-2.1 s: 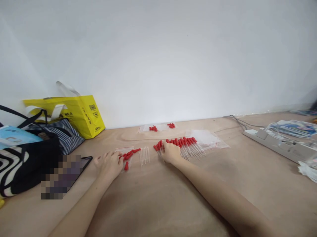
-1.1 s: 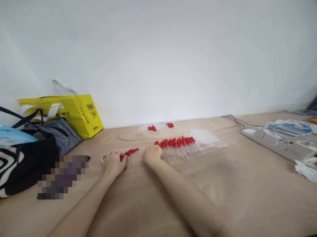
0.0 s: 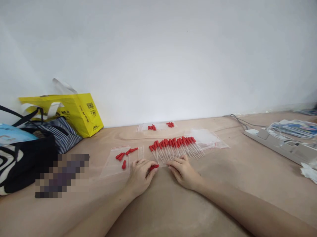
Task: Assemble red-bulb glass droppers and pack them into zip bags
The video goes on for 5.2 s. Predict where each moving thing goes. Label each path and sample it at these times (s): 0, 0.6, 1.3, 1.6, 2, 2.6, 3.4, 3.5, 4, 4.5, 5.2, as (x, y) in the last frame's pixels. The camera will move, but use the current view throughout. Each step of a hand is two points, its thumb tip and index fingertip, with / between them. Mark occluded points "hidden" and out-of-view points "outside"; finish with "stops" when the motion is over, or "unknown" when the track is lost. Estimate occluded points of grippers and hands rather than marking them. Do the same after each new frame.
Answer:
red rubber bulb: (154, 167) (153, 168) (154, 173) (154, 174) (155, 174) (153, 155) hidden hidden hidden hidden hidden
clear glass dropper tube: (164, 166) (164, 168) (164, 172) (164, 173) (164, 173) (163, 160) hidden hidden hidden hidden hidden
red rubber bulb: (124, 165) (124, 165) (124, 165) (124, 165) (124, 165) (123, 164) (123, 164) (125, 163) (139, 162) (157, 167) (158, 170)
clear glass dropper tube: hidden hidden hidden hidden hidden hidden (142, 156) (141, 156) (150, 145) (165, 166) (165, 170)
left hand: (156, 168)/(157, 167) (156, 168)/(158, 168) (159, 173)/(159, 176) (160, 174)/(158, 177) (160, 174)/(158, 178) (144, 162)/(144, 153) (127, 160)/(125, 158) (125, 159)/(125, 158) (137, 161)/(141, 162) (156, 168)/(159, 167) (158, 170)/(161, 171)
right hand: (171, 167)/(165, 167) (168, 170)/(164, 171) (168, 172)/(166, 175) (167, 172)/(166, 176) (166, 172)/(166, 176) (166, 162)/(167, 165) (142, 151)/(145, 152) (141, 150)/(144, 152) (152, 148)/(155, 150) (171, 167)/(170, 168) (166, 171)/(165, 172)

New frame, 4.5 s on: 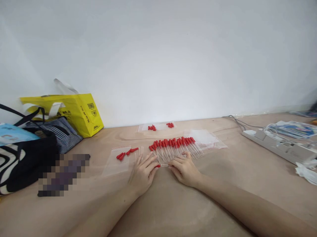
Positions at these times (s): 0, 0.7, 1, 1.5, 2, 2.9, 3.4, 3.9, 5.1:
red rubber bulb: (158, 167) (159, 169) (159, 169) (158, 169) (157, 168) (155, 151) (160, 145) hidden hidden
clear glass dropper tube: (166, 165) (165, 169) (165, 169) (164, 170) (164, 167) (164, 155) (163, 153) hidden hidden
red rubber bulb: (119, 156) (119, 156) (119, 156) (119, 156) (119, 156) (119, 156) (119, 157) (119, 157) (160, 165)
clear glass dropper tube: hidden hidden hidden hidden hidden hidden hidden (142, 155) (170, 165)
left hand: (156, 168)/(159, 167) (159, 169)/(161, 171) (158, 170)/(162, 172) (158, 169)/(160, 170) (157, 168)/(160, 168) (143, 158)/(143, 151) (124, 157)/(122, 157) (123, 156)/(121, 159) (160, 167)/(162, 166)
right hand: (172, 167)/(170, 168) (167, 171)/(166, 171) (166, 171)/(165, 172) (164, 170)/(164, 170) (169, 166)/(166, 168) (167, 156)/(168, 159) (163, 148)/(164, 147) (140, 151)/(144, 153) (175, 166)/(171, 166)

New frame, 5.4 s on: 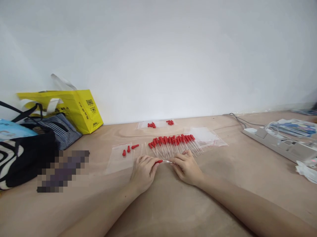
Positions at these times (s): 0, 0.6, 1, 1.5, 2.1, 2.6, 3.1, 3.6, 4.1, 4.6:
red rubber bulb: (158, 162) (158, 162) (158, 166) (159, 167) (158, 164) (157, 166) (155, 164) (159, 147) (169, 140) hidden
clear glass dropper tube: (168, 161) (166, 162) (165, 165) (165, 167) (165, 164) (164, 166) (165, 164) (168, 154) (170, 149) hidden
left hand: (158, 164)/(161, 163) (157, 163)/(160, 163) (158, 166)/(161, 168) (159, 166)/(161, 169) (157, 164)/(161, 164) (159, 166)/(161, 168) (154, 165)/(156, 165) (149, 162)/(144, 147) (129, 154)/(126, 157) (126, 152)/(123, 152)
right hand: (173, 164)/(169, 165) (172, 165)/(166, 164) (172, 166)/(167, 168) (171, 166)/(164, 167) (171, 164)/(168, 166) (169, 166)/(167, 168) (169, 164)/(167, 164) (170, 155)/(172, 160) (171, 144)/(172, 143) (141, 152)/(144, 151)

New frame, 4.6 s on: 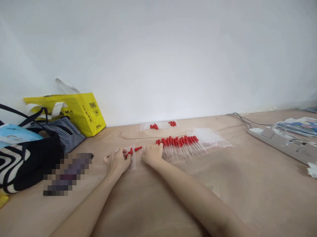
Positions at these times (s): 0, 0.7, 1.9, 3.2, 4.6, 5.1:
red rubber bulb: (126, 155) (150, 156) (164, 168) (160, 165) (176, 141) hidden
clear glass dropper tube: (144, 153) (169, 151) (169, 167) (169, 164) (177, 151) hidden
left hand: (130, 154)/(127, 154) (148, 157)/(151, 157) (163, 166)/(166, 169) (158, 165)/(160, 163) (144, 162)/(136, 146) (134, 152)/(137, 147)
right hand: (144, 153)/(147, 153) (178, 156)/(170, 152) (179, 169)/(172, 169) (171, 164)/(168, 164) (176, 143)/(177, 140) (147, 152)/(149, 153)

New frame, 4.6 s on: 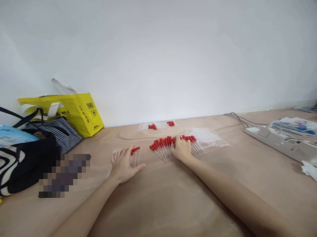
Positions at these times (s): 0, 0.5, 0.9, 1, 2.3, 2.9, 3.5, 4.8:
red rubber bulb: (132, 152) (132, 152) (132, 153) (133, 154) (160, 165) (162, 168) (160, 169) (191, 138)
clear glass dropper tube: hidden hidden (142, 155) (143, 156) (169, 164) (168, 168) (168, 167) (194, 148)
red rubber bulb: (136, 149) (136, 149) (136, 148) (137, 148) (146, 149) stops
left hand: (142, 162)/(134, 146) (132, 152)/(136, 148) (134, 154)/(137, 151) (135, 154)/(138, 153) (161, 166)/(163, 164) (162, 167)/(163, 170) (164, 170)/(164, 170) (146, 157)/(146, 155)
right hand: (174, 143)/(175, 140) (145, 153)/(147, 153) (143, 153)/(144, 152) unknown

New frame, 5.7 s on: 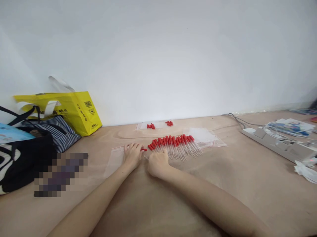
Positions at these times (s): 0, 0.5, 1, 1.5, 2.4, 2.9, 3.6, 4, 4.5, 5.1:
red rubber bulb: (144, 149) (158, 163) (157, 165) (159, 169) (157, 163) (146, 153) (146, 148) stops
clear glass dropper tube: (147, 160) (168, 160) (165, 165) (166, 168) (167, 163) (157, 162) (153, 157) (150, 155) stops
left hand: (143, 150)/(144, 150) (158, 164)/(160, 164) (158, 164)/(160, 166) (160, 168)/(161, 171) (158, 165)/(157, 157) (152, 153)/(151, 153) unknown
right hand: (152, 164)/(152, 165) (178, 160)/(171, 159) (172, 166)/(166, 166) (173, 167)/(168, 170) (170, 164)/(167, 167) (168, 171)/(165, 169) (174, 167)/(172, 168) (174, 172)/(171, 171) (177, 185)/(168, 173) (178, 182)/(169, 173)

